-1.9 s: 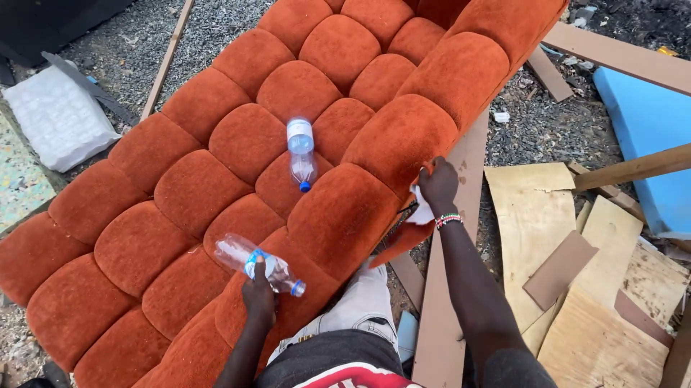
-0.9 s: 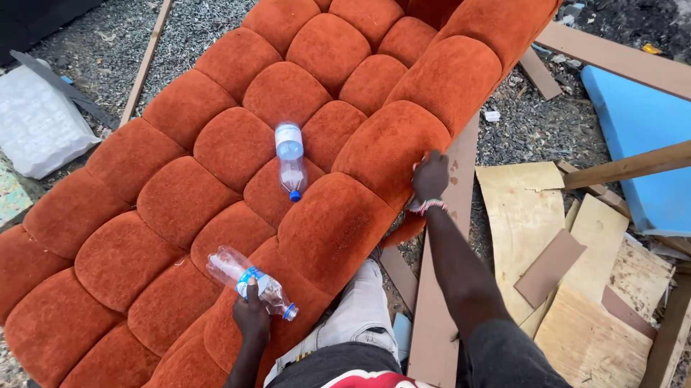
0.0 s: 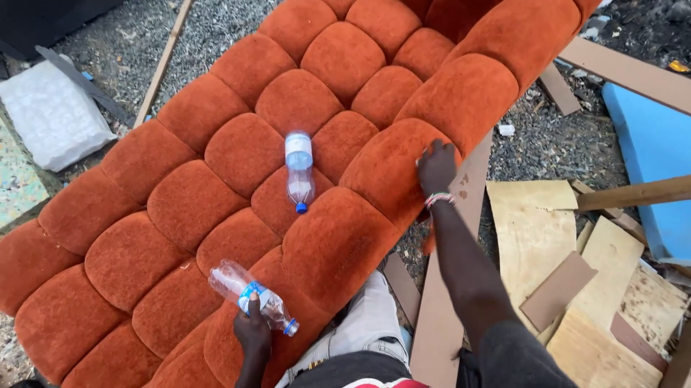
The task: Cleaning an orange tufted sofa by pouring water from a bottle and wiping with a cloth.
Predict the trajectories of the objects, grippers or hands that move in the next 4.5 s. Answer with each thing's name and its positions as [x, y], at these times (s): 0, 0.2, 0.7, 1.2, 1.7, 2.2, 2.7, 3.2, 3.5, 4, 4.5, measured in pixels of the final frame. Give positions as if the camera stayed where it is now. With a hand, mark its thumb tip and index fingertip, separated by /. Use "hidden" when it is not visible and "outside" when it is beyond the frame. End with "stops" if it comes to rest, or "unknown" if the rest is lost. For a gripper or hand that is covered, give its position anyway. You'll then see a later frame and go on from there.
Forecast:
uncapped clear bottle with blue label: [253, 297] [253, 295] [253, 297] [251, 292] [251, 302] [252, 299] [253, 301] [247, 300] [247, 304] [273, 307] [292, 283]
orange and white cloth scrap: [428, 221] [429, 210] [409, 215] [382, 265] [406, 260] [411, 225] [419, 226] [441, 234] [426, 224] [462, 200] [436, 205]
left hand: [253, 295]/[261, 320] [252, 295]/[264, 319] [253, 297]/[266, 317] [256, 295]/[267, 304] [251, 299]/[259, 324] [250, 296]/[257, 322] [253, 297]/[256, 322] [247, 298]/[257, 317] [244, 300]/[258, 316] [266, 303]/[289, 308] [290, 278]/[304, 285]
right hand: [424, 153]/[428, 150] [365, 198]/[366, 196] [344, 217]/[349, 215] [378, 239]/[380, 235] [398, 265]/[399, 256] [354, 190]/[354, 193] [390, 221]/[390, 226] [438, 184]/[442, 181] [388, 220]/[386, 214] [439, 194]/[439, 191] [397, 227]/[399, 215]

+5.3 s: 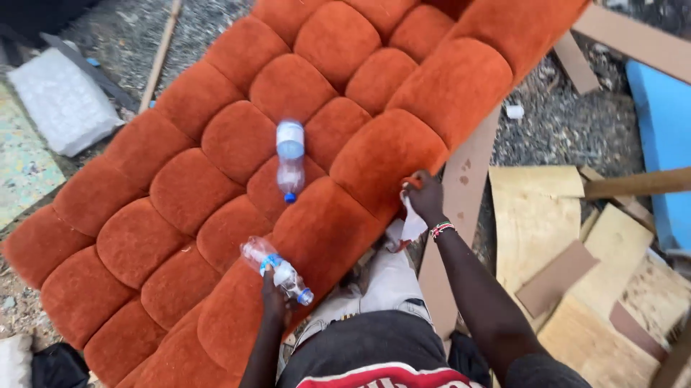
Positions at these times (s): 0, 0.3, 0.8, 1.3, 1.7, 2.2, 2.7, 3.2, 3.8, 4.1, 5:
uncapped clear bottle with blue label: [275, 269] [230, 285] [215, 299] [218, 301] [224, 298] [228, 251] [153, 232] [110, 237] [176, 242] [208, 252] [205, 270]
orange and white cloth scrap: [411, 219] [367, 255] [397, 222] [369, 252] [368, 224] [305, 270] [280, 278] [260, 300] [277, 302] [323, 296] [409, 261]
left hand: [266, 263]/[291, 267] [216, 290]/[245, 291] [196, 307]/[230, 306] [197, 304]/[231, 304] [204, 301]/[235, 304] [199, 254]/[228, 261] [134, 250]/[150, 253] [109, 287]/[117, 276] [147, 259]/[183, 259] [194, 253]/[203, 270] [216, 294]/[197, 301]
right hand: [406, 184]/[413, 182] [327, 259]/[330, 258] [347, 219]/[353, 216] [316, 258]/[315, 253] [351, 194]/[356, 191] [254, 251]/[257, 256] [238, 246]/[235, 258] [213, 264]/[206, 269] [247, 267]/[240, 274] [320, 266]/[313, 264] [408, 249]/[413, 243]

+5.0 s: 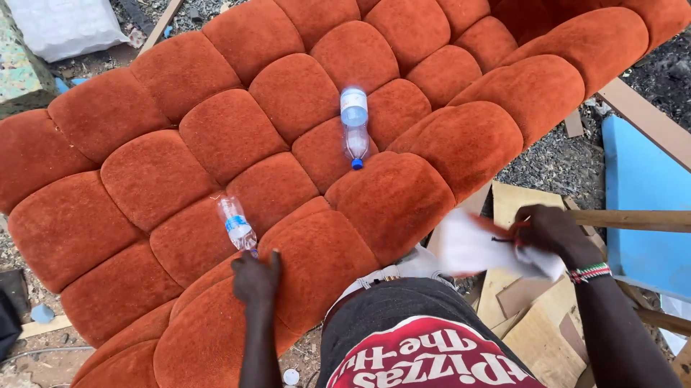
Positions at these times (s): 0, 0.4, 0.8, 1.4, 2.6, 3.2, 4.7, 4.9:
blue-capped water bottle with white label: [354, 126] [354, 126] [354, 126] [354, 126] [359, 129] [414, 258] [448, 260] [455, 262]
orange and white cloth scrap: [491, 246] [433, 237] [442, 237] [436, 231] [459, 175] stops
blue bottle cap: [356, 164] [356, 164] [356, 164] [356, 164] [360, 125] [517, 297] [474, 287] [486, 305]
left hand: [279, 251]/[250, 255] [388, 267]/[365, 218] [391, 267]/[369, 217] [383, 266]/[369, 216] [368, 130]/[349, 128] [584, 330]/[499, 270] [509, 334]/[472, 249] [512, 345]/[483, 285]
right hand: [510, 232]/[509, 228] [409, 227]/[410, 220] [395, 222]/[398, 218] [427, 204]/[427, 200] [412, 165]/[418, 141] [102, 203]/[136, 131] [498, 352]/[479, 260] [495, 345]/[482, 251]

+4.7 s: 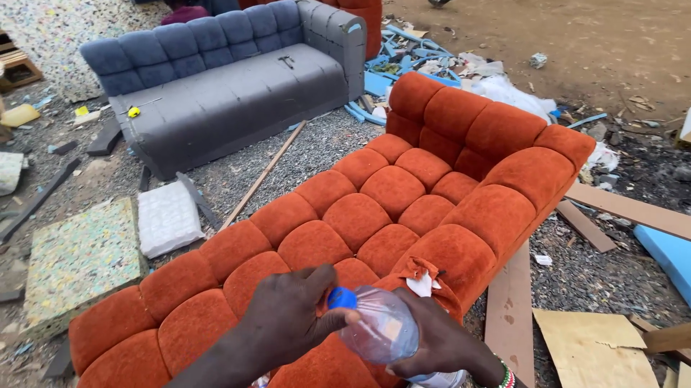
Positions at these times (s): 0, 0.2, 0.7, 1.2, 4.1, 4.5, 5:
blue-capped water bottle with white label: [378, 323] [382, 324] [381, 323] [394, 318] [552, 351] outside outside
blue bottle cap: [342, 301] [344, 308] [339, 312] [349, 332] [359, 347] [448, 375] outside
left hand: [356, 321]/[343, 280] [355, 325]/[344, 296] [356, 338]/[350, 291] [347, 344]/[348, 304] [363, 354]/[361, 348] outside/[448, 371] outside
right hand: [388, 367]/[377, 304] [390, 367]/[378, 297] [385, 364]/[373, 298] [401, 356]/[391, 281] [539, 384]/[581, 304] outside outside

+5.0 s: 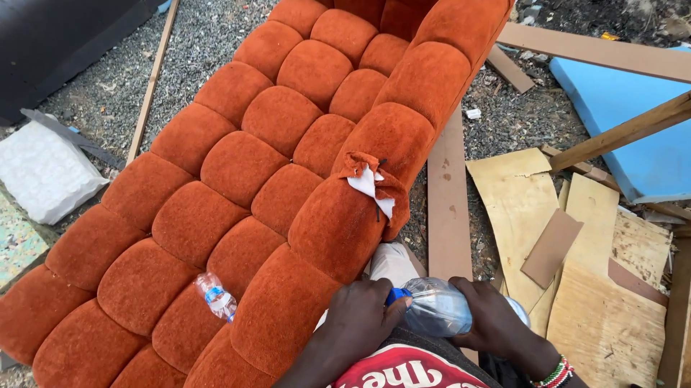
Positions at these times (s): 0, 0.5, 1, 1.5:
left hand: [408, 300]/[386, 302] [406, 309]/[413, 288] [404, 312]/[408, 285] [408, 312]/[420, 287]

